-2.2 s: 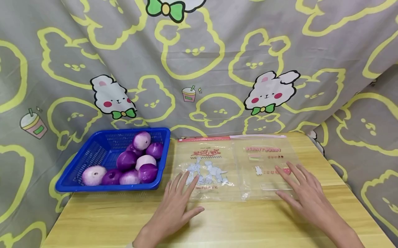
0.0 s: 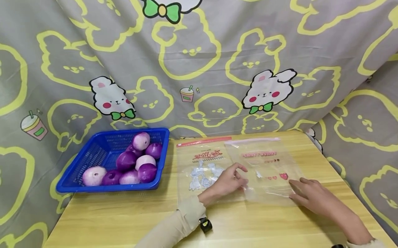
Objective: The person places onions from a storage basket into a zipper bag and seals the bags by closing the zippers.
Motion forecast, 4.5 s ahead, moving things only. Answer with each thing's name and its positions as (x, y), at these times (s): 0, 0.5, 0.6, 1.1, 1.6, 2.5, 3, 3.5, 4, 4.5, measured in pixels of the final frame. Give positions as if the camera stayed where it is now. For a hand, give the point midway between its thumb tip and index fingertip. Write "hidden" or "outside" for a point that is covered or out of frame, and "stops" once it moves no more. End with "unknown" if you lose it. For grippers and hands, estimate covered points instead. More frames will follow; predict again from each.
clear zipper bag with pale pink zipper: (264, 169) (258, 166) (257, 166) (256, 175) (255, 184) (242, 173) (227, 184) (225, 171) (226, 155) (234, 165)
left hand: (249, 178) (246, 172) (246, 174) (247, 189) (246, 199) (217, 166) (218, 174) (210, 170) (207, 161) (216, 173)
right hand: (291, 190) (276, 163) (270, 154) (245, 135) (239, 147) (238, 161) (235, 179) (243, 163) (250, 161) (259, 159)

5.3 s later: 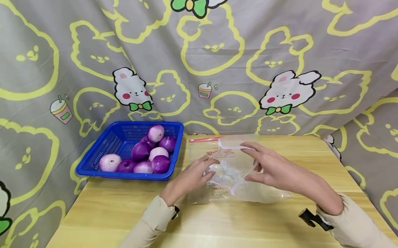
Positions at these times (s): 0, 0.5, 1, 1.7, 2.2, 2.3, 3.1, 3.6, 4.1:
clear zipper bag with pale pink zipper: (246, 171) (245, 168) (244, 167) stops
purple onion: (160, 164) (160, 164) (160, 164) (161, 163) (161, 164) (161, 163) (164, 149) (189, 158) (200, 186)
left hand: (219, 168) (212, 172) (187, 166) (162, 161) (163, 162) (164, 162) (163, 149) (184, 157) (204, 186)
right hand: (243, 165) (242, 158) (238, 157) (237, 154) (236, 154) (235, 154) (235, 155) (233, 156) (236, 157)

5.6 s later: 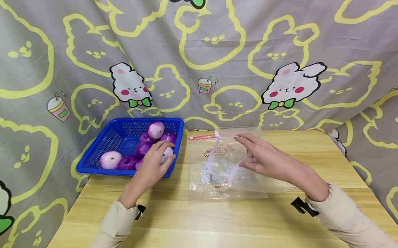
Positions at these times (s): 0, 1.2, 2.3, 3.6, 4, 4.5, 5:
purple onion with pale end: (156, 130) (157, 129) (156, 137) (157, 131) (159, 131) (168, 132) (184, 138)
left hand: (174, 152) (157, 129) (153, 137) (156, 130) (158, 130) (167, 133) (183, 140)

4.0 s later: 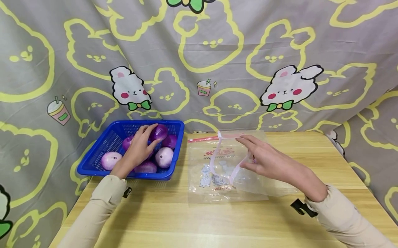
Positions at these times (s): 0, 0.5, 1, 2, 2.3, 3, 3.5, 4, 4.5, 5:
purple onion with pale end: (159, 134) (167, 135) (184, 140) (215, 155) (215, 158) (245, 169) stops
left hand: (158, 133) (167, 135) (183, 142) (216, 157) (215, 161) (208, 163) (194, 157) (181, 151) (168, 149) (168, 150)

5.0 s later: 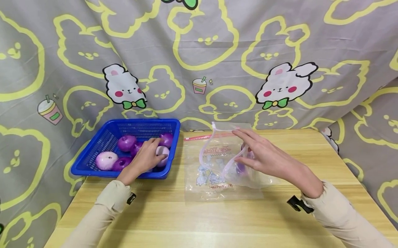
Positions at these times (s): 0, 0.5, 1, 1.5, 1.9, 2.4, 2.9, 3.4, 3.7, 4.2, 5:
pale lilac onion: (162, 156) (162, 156) (160, 155) (159, 150) (156, 144) (168, 146) (179, 148) (194, 151) (205, 154) (217, 156) (218, 158)
left hand: (163, 148) (165, 154) (164, 154) (164, 147) (161, 141) (170, 142) (181, 144) (196, 151) (207, 155) (218, 158) (223, 161)

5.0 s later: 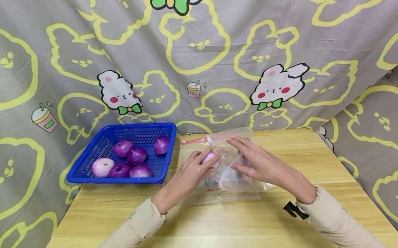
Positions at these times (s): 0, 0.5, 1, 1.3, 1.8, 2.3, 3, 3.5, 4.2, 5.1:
clear zipper bag with pale pink zipper: (233, 161) (233, 161) (234, 162) (233, 162) (233, 163) (233, 164) (232, 163) (237, 163) (241, 162) (241, 162)
pale lilac onion: (210, 161) (210, 164) (210, 165) (226, 170) (228, 168) (227, 169) (227, 168) (232, 167) (236, 167) (238, 168)
purple and white onion: (141, 172) (141, 172) (141, 172) (141, 172) (141, 172) (141, 172) (141, 172) (142, 170) (143, 168) (143, 157)
left hand: (219, 164) (218, 165) (217, 166) (213, 167) (192, 170) (173, 164) (152, 164) (148, 166) (149, 165) (147, 155)
right hand: (230, 154) (229, 155) (230, 154) (229, 154) (231, 154) (230, 154) (230, 154) (235, 153) (240, 152) (242, 153)

